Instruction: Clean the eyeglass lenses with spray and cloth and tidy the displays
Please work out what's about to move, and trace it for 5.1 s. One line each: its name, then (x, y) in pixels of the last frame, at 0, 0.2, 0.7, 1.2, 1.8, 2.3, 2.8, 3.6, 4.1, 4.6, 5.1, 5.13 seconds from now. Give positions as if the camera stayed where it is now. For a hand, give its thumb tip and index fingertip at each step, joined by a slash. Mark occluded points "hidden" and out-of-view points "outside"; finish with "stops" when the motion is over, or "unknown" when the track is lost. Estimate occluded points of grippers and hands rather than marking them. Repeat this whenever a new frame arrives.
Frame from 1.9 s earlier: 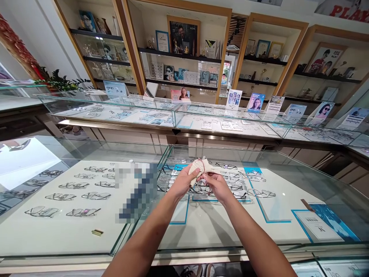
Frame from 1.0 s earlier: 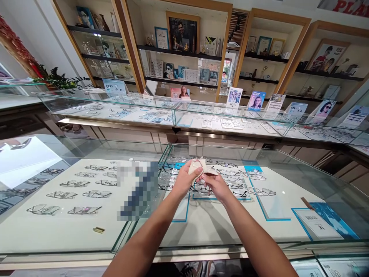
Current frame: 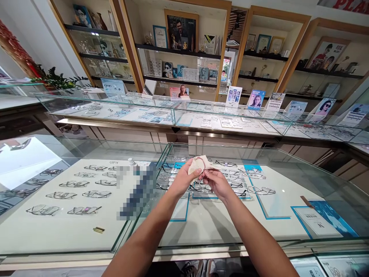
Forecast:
beige cleaning cloth: (198, 165) (200, 168) (200, 169) (200, 169) (206, 177) (208, 178) (209, 180) (208, 180) (208, 182) stops
pink clear-framed eyeglasses: (202, 171) (200, 173) (199, 173) (198, 173) (212, 161) (210, 163) stops
left hand: (202, 168)/(202, 163) (198, 163)/(198, 168) (199, 164)/(200, 167) (198, 162)/(198, 168) (203, 166)/(210, 168) (212, 177)/(213, 175) (209, 174)/(212, 173) (208, 170)/(212, 168) (207, 168)/(210, 169) (210, 177)/(214, 169) (207, 168)/(209, 171) (207, 168)/(209, 172)
right hand: (204, 172)/(202, 177) (200, 176)/(198, 180) (200, 176)/(198, 178) (198, 176)/(196, 178) (216, 163)/(213, 168) (212, 164)/(211, 168) (213, 163)/(210, 166) (211, 165)/(210, 167) (210, 166)/(209, 168) (213, 163)/(212, 165) (209, 167)/(209, 169) (209, 167)/(209, 169)

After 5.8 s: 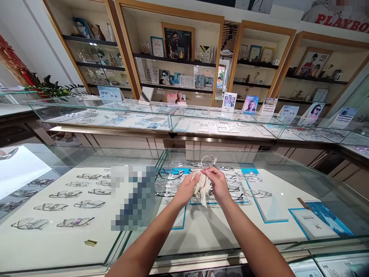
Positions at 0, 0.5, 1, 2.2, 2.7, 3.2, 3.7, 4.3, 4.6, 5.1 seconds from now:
beige cleaning cloth: (202, 187) (204, 187) (203, 188) hidden (110, 219) stops
pink clear-framed eyeglasses: (205, 169) (206, 169) (205, 170) (240, 225) (233, 216) (216, 142) (210, 140) stops
left hand: (202, 174)/(205, 178) (202, 174)/(204, 179) (203, 173)/(207, 174) (132, 206)/(131, 195) (216, 212)/(208, 182) (204, 152)/(192, 131) (200, 148)/(190, 134) (200, 148)/(192, 134) (200, 150)/(191, 136) (200, 151)/(192, 135)
right hand: (206, 172)/(205, 173) (206, 172)/(204, 174) (206, 172)/(205, 174) (238, 206)/(241, 214) (237, 199)/(242, 209) (252, 150)/(247, 128) (221, 151)/(228, 136) stops

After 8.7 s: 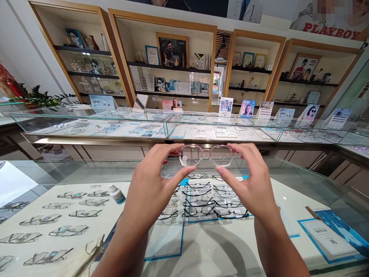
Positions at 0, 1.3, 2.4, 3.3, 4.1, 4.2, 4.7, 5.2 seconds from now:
pink clear-framed eyeglasses: (206, 155) (204, 159) (204, 166) (221, 151) (215, 153) (212, 152) (208, 152) (206, 150)
left hand: (194, 165)/(186, 148) (199, 170)/(199, 153) (199, 180)/(200, 162) (207, 171)/(211, 161) (209, 163)/(212, 149) (209, 164)/(212, 149) (209, 160)/(213, 154) (205, 161)/(205, 150)
right hand: (221, 166)/(225, 147) (222, 166)/(215, 164) (218, 171)/(215, 176) (229, 161)/(230, 163) (223, 161)/(224, 164) (221, 160)/(222, 163) (218, 159)/(217, 163) (216, 158)/(215, 162)

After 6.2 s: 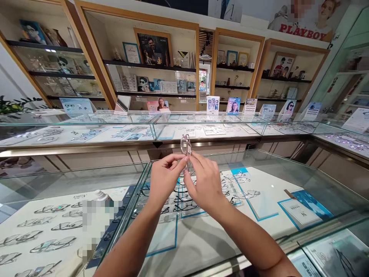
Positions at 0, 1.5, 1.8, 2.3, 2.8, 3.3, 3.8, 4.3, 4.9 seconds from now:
pink clear-framed eyeglasses: (186, 149) (251, 182) (251, 182) (248, 178) (246, 178) (246, 178) (246, 178) (248, 167) (195, 156)
left hand: (189, 158)/(187, 159) (246, 183)/(245, 184) (246, 184)/(244, 184) (243, 176)/(241, 177) (243, 178)/(238, 175) (243, 177)/(238, 177) (242, 179)/(238, 175) (247, 168)/(244, 170) (196, 159)/(198, 159)
right hand: (186, 171)/(184, 157) (269, 177)/(276, 185) (269, 177)/(275, 185) (269, 176)/(275, 184) (269, 175)/(276, 184) (269, 175)/(275, 184) (268, 175)/(275, 184) (269, 175)/(275, 183) (235, 164)/(245, 173)

